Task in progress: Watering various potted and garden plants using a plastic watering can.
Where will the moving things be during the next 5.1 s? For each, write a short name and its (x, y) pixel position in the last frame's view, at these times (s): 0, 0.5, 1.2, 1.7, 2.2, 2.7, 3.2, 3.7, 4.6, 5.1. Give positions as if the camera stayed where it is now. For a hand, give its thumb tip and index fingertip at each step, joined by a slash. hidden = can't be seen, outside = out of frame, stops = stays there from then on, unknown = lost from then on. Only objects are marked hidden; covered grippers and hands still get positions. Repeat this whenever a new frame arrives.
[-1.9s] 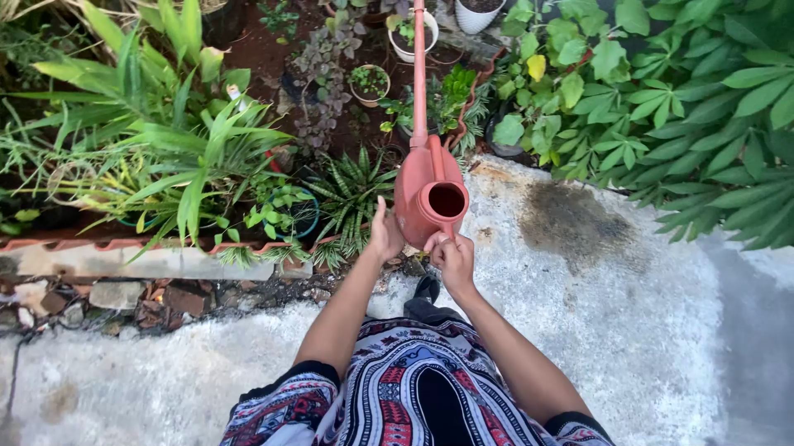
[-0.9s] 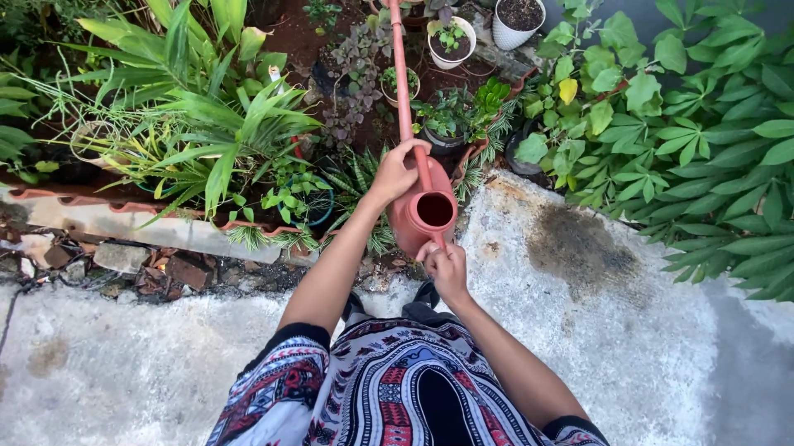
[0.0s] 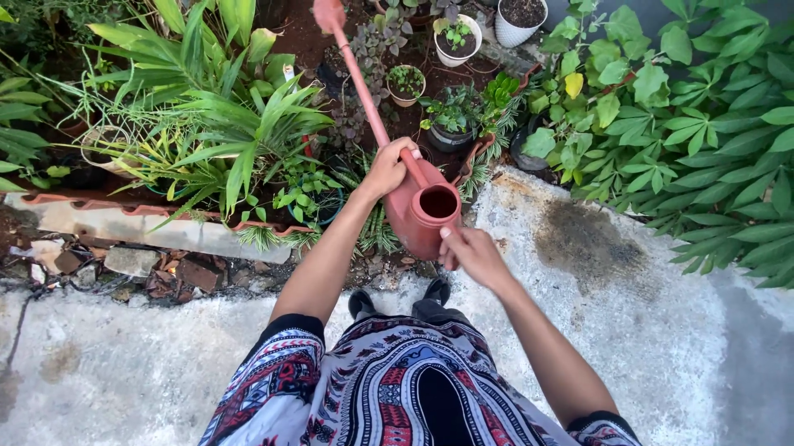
red plastic watering can: (418, 197) (438, 201) (442, 210) (347, 227) (430, 205) (468, 197) (359, 204) (413, 197) (463, 218) (393, 269)
left hand: (421, 155)/(414, 159) (459, 171)/(448, 169) (455, 180)/(437, 183) (351, 199)/(338, 205) (437, 179)/(423, 183) (479, 170)/(464, 172) (361, 169)/(345, 182) (420, 166)/(405, 175) (468, 192)/(455, 199) (393, 240)/(381, 250)
right hand: (443, 231)/(441, 255) (459, 236)/(449, 257) (451, 253)/(443, 269) (379, 267)/(382, 288) (452, 243)/(454, 268) (496, 232)/(493, 255) (386, 239)/(394, 263) (433, 233)/(433, 255) (490, 248)/(494, 271) (421, 296)/(436, 322)

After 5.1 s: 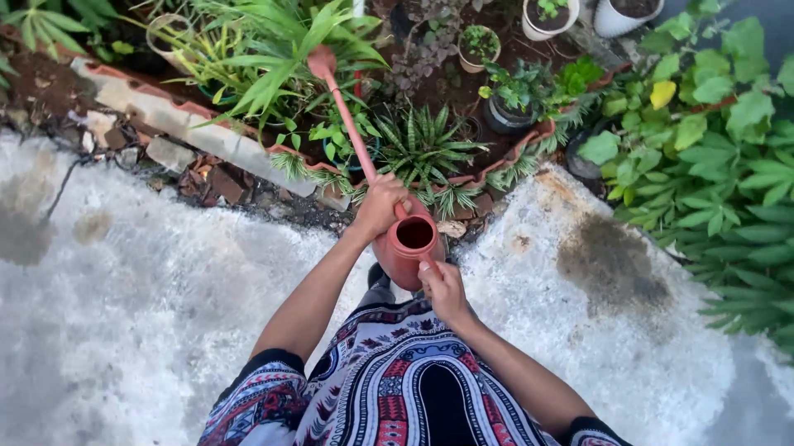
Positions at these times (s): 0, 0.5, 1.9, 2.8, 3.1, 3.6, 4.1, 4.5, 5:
red plastic watering can: (402, 228) (485, 251) outside outside outside outside outside outside outside
left hand: (411, 201)/(396, 207) (512, 236)/(495, 230) outside outside outside outside outside outside outside
right hand: (421, 262)/(428, 291) (482, 293)/(469, 315) outside outside outside outside outside outside outside

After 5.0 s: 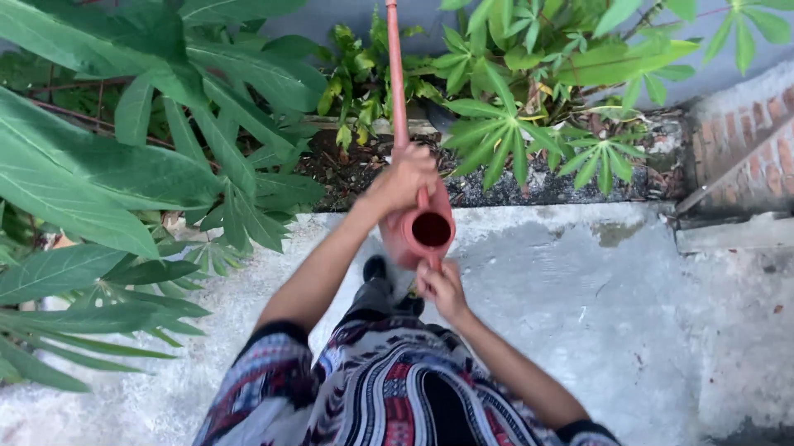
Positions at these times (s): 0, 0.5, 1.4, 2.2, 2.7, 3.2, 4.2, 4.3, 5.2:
red plastic watering can: (416, 208) (388, 142) (441, 146) (407, 155) (401, 161) (498, 169) (370, 171) (378, 170) (483, 177)
left hand: (440, 187)/(426, 189) (408, 109)/(384, 107) (460, 113)/(440, 106) (424, 114)/(398, 115) (414, 116)/(389, 119) (525, 136)/(505, 127) (374, 131)/(356, 130) (391, 125)/(368, 132) (507, 135)/(486, 131)
right hand: (421, 267)/(420, 290) (393, 152)/(397, 168) (445, 151)/(447, 170) (418, 161)/(415, 176) (405, 168)/(409, 184) (507, 177)/(513, 203) (376, 180)/(392, 198) (382, 176)/(399, 198) (492, 186)/(499, 212)

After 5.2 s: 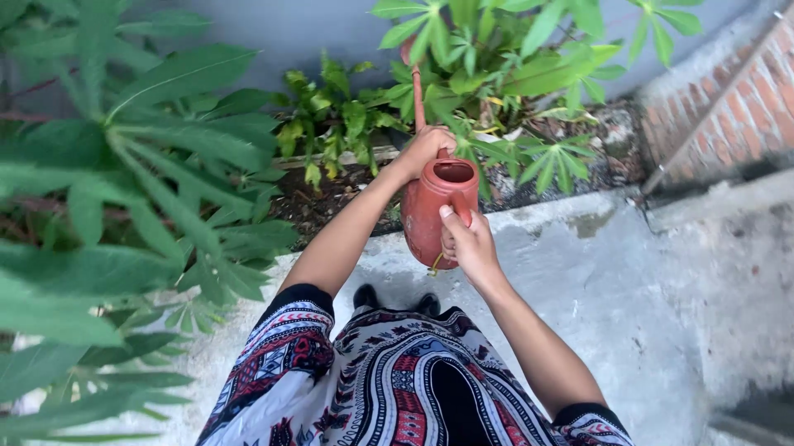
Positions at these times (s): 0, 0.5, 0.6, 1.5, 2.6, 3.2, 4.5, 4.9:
red plastic watering can: (439, 197) (337, 214) (328, 218) (455, 205) (362, 210) (463, 201) (443, 214) (599, 235)
left hand: (457, 154)/(436, 153) (340, 170)/(317, 179) (330, 174)/(306, 183) (477, 165)/(454, 161) (367, 161)/(343, 172) (484, 158)/(460, 155) (476, 188)/(449, 200) (639, 215)/(631, 217)
right hand: (446, 206)/(458, 230) (343, 220)/(360, 237) (332, 226)/(350, 242) (464, 215)/(467, 239) (369, 218)/(379, 237) (468, 207)/(477, 235) (444, 297)/(449, 302) (577, 317)/(575, 319)

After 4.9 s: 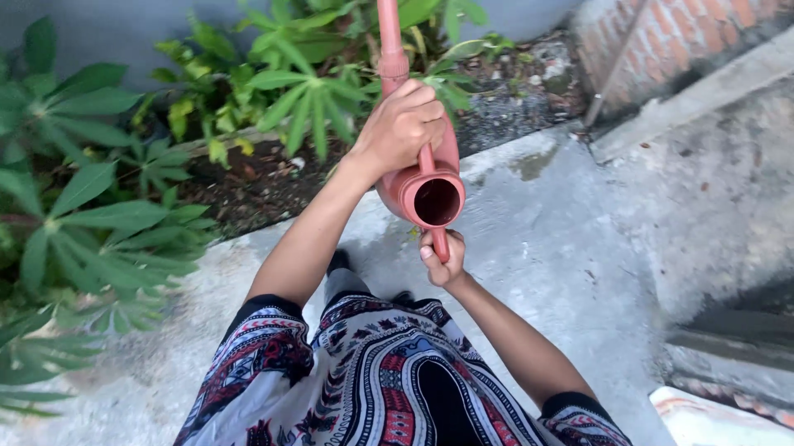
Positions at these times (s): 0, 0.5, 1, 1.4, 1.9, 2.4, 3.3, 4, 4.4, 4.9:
red plastic watering can: (419, 160) (509, 106) (542, 28) (529, 52) (527, 47) (524, 37) (525, 41) (527, 59) (509, 81) (368, 195)
left hand: (443, 129)/(434, 134) (541, 72)/(531, 72) outside (536, 20)/(513, 25) (520, 19)/(501, 24) (518, 10)/(501, 16) (519, 12)/(502, 14) (546, 31)/(537, 32) (534, 35)/(517, 50) (374, 160)/(366, 172)
right hand: (422, 250)/(425, 253) (506, 186)/(503, 197) (567, 68)/(567, 81) (547, 54)/(548, 71) (550, 28)/(562, 48) (548, 12)/(560, 35) (545, 21)/(554, 47) (538, 123)/(534, 138) (533, 157)/(529, 160) (420, 248)/(423, 251)

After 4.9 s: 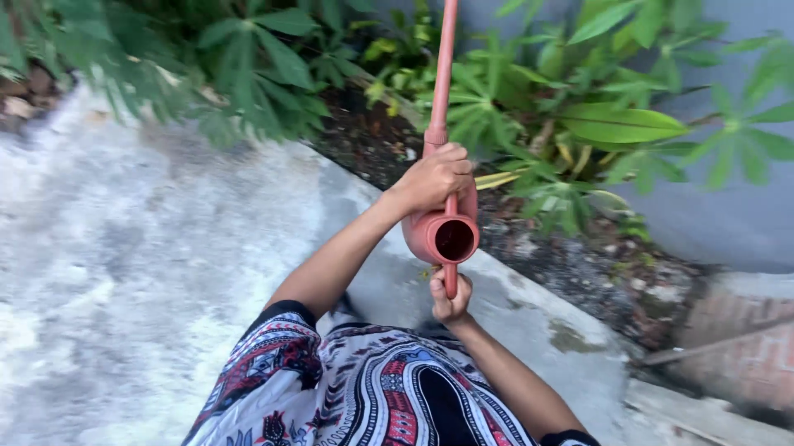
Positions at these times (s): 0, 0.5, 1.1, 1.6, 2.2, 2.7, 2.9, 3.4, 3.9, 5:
red plastic watering can: (440, 204) (348, 162) (368, 51) (371, 0) (366, 6) (372, 6) (393, 28) (421, 81) (405, 88) (421, 96)
left hand: (472, 186)/(458, 187) (373, 141)/(363, 140) (392, 28)/(374, 25) outside outside outside (423, 8)/(413, 22) (451, 75)/(435, 66) (431, 80)/(418, 73) (449, 85)/(436, 78)
right hand: (432, 279)/(432, 285) (346, 223)/(346, 239) (374, 86)/(373, 109) outside/(376, 7) outside outside/(366, 6) (387, 45)/(383, 68) (421, 73)/(415, 93) (410, 72)/(406, 90) (426, 85)/(420, 102)

